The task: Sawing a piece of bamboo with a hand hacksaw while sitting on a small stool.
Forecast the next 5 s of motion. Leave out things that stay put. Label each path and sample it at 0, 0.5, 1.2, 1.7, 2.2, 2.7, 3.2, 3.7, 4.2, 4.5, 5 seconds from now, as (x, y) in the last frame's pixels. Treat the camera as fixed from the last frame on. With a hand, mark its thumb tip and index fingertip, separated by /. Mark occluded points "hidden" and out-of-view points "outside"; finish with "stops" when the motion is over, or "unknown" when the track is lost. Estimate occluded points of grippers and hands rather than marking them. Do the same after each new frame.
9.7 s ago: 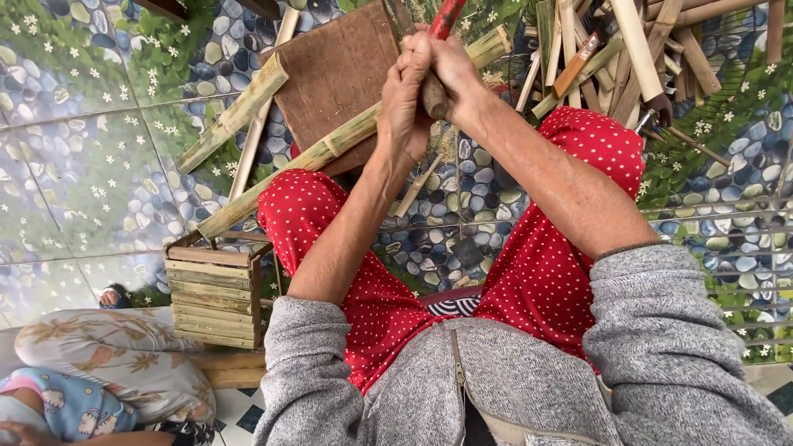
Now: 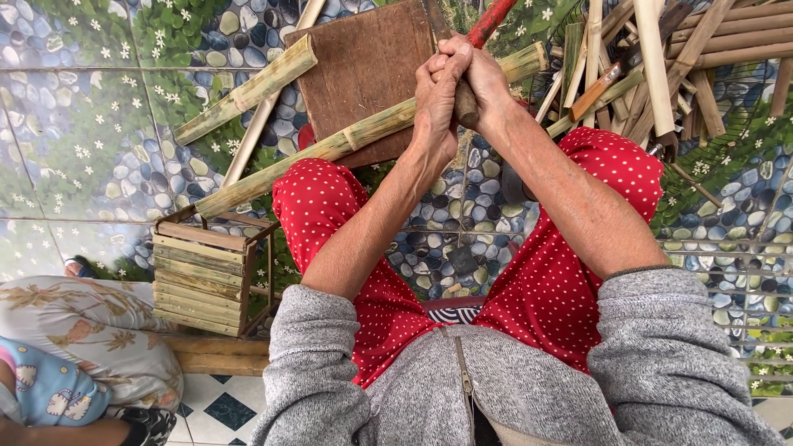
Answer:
red-framed hacksaw with wooden handle: (483, 30) (481, 30) (494, 27) (500, 27) (452, 39) (456, 44) (496, 52) (529, 58) (556, 63) (579, 65) (591, 48)
left hand: (462, 52)/(446, 54) (463, 50)/(455, 47) (445, 47)/(456, 58) (440, 46)/(443, 32) (374, 29)/outside (367, 26)/outside (450, 115)/(451, 92) (401, 106)/(424, 80) (436, 85)/(412, 54) (452, 101)/(426, 50) (435, 101)/(438, 71)
right hand: (438, 43)/(436, 44) (438, 44)/(435, 45) (453, 42)/(452, 46) (472, 36)/(489, 16) (465, 81)/(464, 61) (466, 71)/(466, 50) (506, 41)/(501, 34) (524, 63)/(521, 72) (535, 74)/(531, 98) (549, 43)/(557, 47) (559, 36)/(566, 30)

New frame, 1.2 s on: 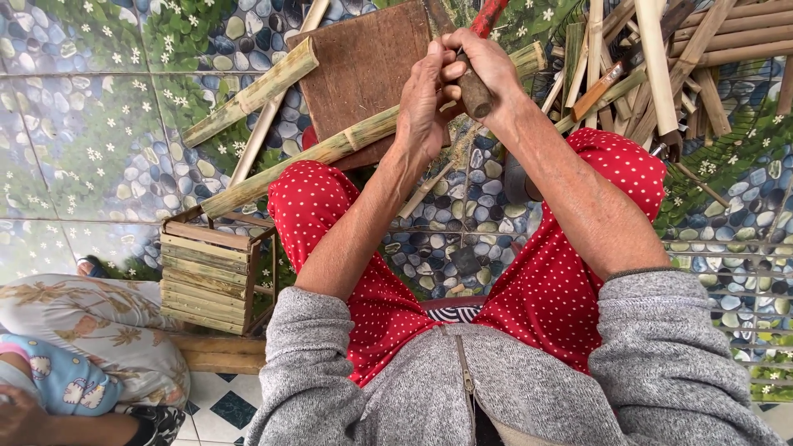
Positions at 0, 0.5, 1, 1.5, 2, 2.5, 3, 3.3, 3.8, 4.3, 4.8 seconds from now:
red-framed hacksaw with wooden handle: (483, 25) (490, 25) (442, 37) (445, 42) (487, 49) (521, 55) (549, 61) (565, 60) (576, 43) (573, 48) (571, 63)
left hand: (436, 45)/(448, 56) (429, 44)/(434, 31) (362, 27)/outside (355, 24)/outside (447, 114)/(446, 90) (399, 106)/(421, 80) (432, 85)/(409, 54) (448, 100)/(422, 50) (433, 100)/(434, 70) (428, 105)/(434, 81) (423, 83)/(408, 78)
right hand: (444, 40)/(443, 45) (463, 34)/(478, 14) (459, 79)/(457, 60) (458, 69)/(458, 48) (500, 39)/(495, 33) (518, 61)/(516, 70) (528, 72)/(525, 96) (534, 39)/(543, 43) (544, 32)/(552, 26) (539, 44)/(543, 43) (537, 47)/(543, 51)

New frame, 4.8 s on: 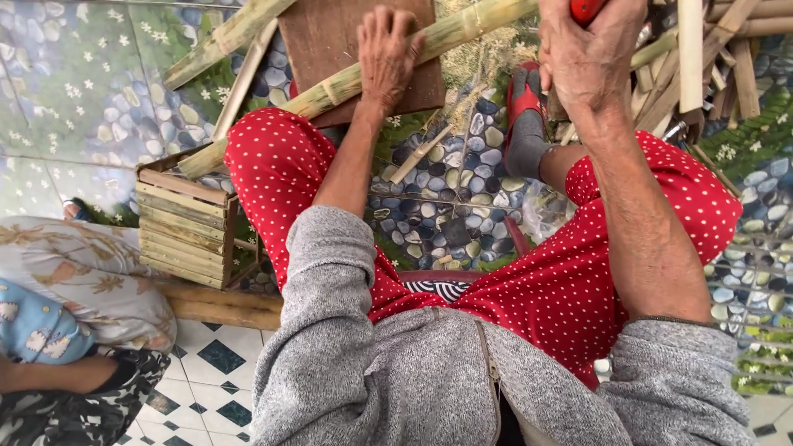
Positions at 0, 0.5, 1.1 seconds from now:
red-framed hacksaw with wooden handle: (586, 10) (555, 24) (544, 29)
left hand: (423, 29)/(406, 23) (453, 61)/(439, 26) (449, 56)/(447, 14)
right hand: outside (518, 9)/(526, 13) (507, 27)/(512, 39)

